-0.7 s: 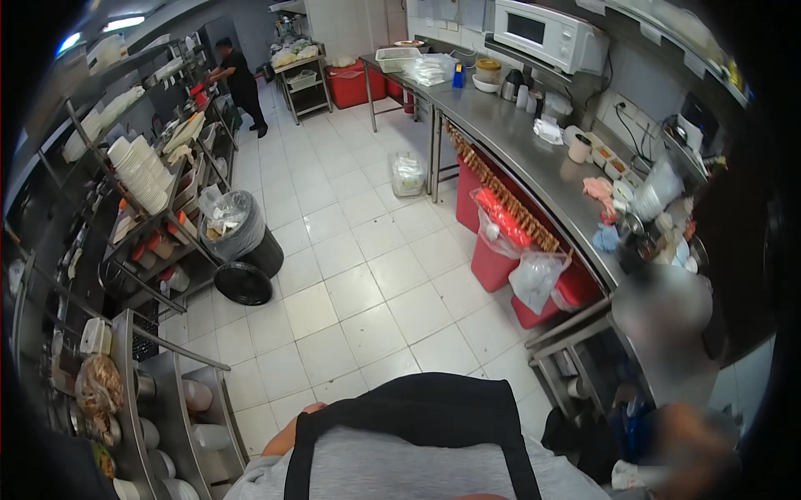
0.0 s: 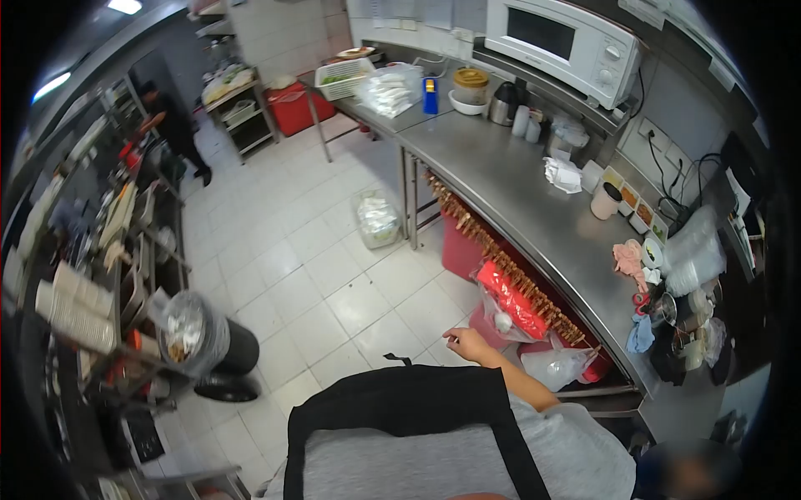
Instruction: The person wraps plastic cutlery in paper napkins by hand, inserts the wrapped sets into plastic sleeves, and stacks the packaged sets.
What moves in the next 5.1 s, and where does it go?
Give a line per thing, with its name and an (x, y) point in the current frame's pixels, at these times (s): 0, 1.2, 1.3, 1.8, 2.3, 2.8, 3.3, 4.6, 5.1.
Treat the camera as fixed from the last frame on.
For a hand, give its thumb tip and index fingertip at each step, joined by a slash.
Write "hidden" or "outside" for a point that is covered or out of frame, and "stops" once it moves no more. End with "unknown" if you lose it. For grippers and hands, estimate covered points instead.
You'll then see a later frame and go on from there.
clear plastic zip bag with white label: hidden (381, 72) (381, 70) (383, 74) (380, 55) (396, 73) (446, 82) (447, 131) (454, 136)
left hand: (326, 423)/(320, 415) (375, 78)/(370, 83) (373, 76)/(371, 78) (367, 70)/(364, 72) (367, 45)/(368, 47) (370, 64)/(373, 66) (424, 103)/(434, 96) (427, 120)/(424, 122) (440, 128)/(451, 124)
right hand: (449, 345)/(446, 335) (455, 145)/(458, 139) (457, 144)/(460, 138) (458, 142)/(461, 137) (439, 108)/(442, 104) (421, 67)/(423, 64) (442, 57)/(444, 58) (476, 137)/(476, 143) (485, 138)/(487, 143)

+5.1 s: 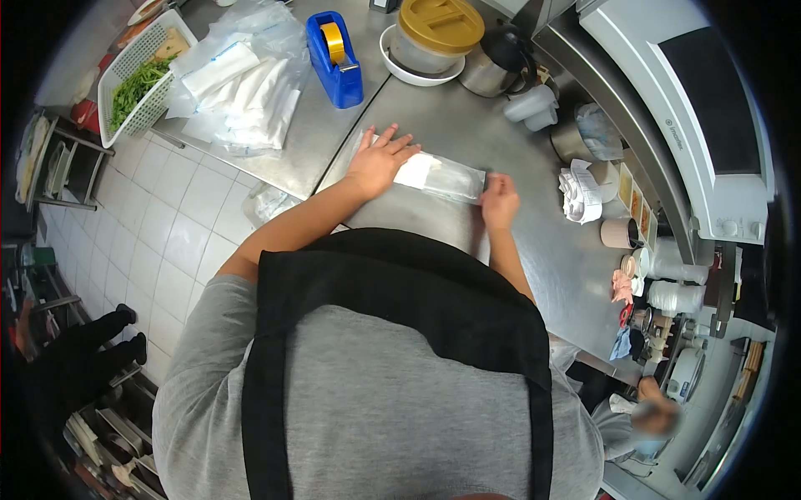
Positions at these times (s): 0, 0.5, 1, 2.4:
left hand: (396, 161)/(416, 146) (403, 162)/(417, 146) (411, 153)/(429, 140) (418, 168)/(425, 145)
right hand: (490, 175)/(489, 178) (487, 178)/(487, 182) (447, 194)/(455, 184) (436, 183)/(432, 166)

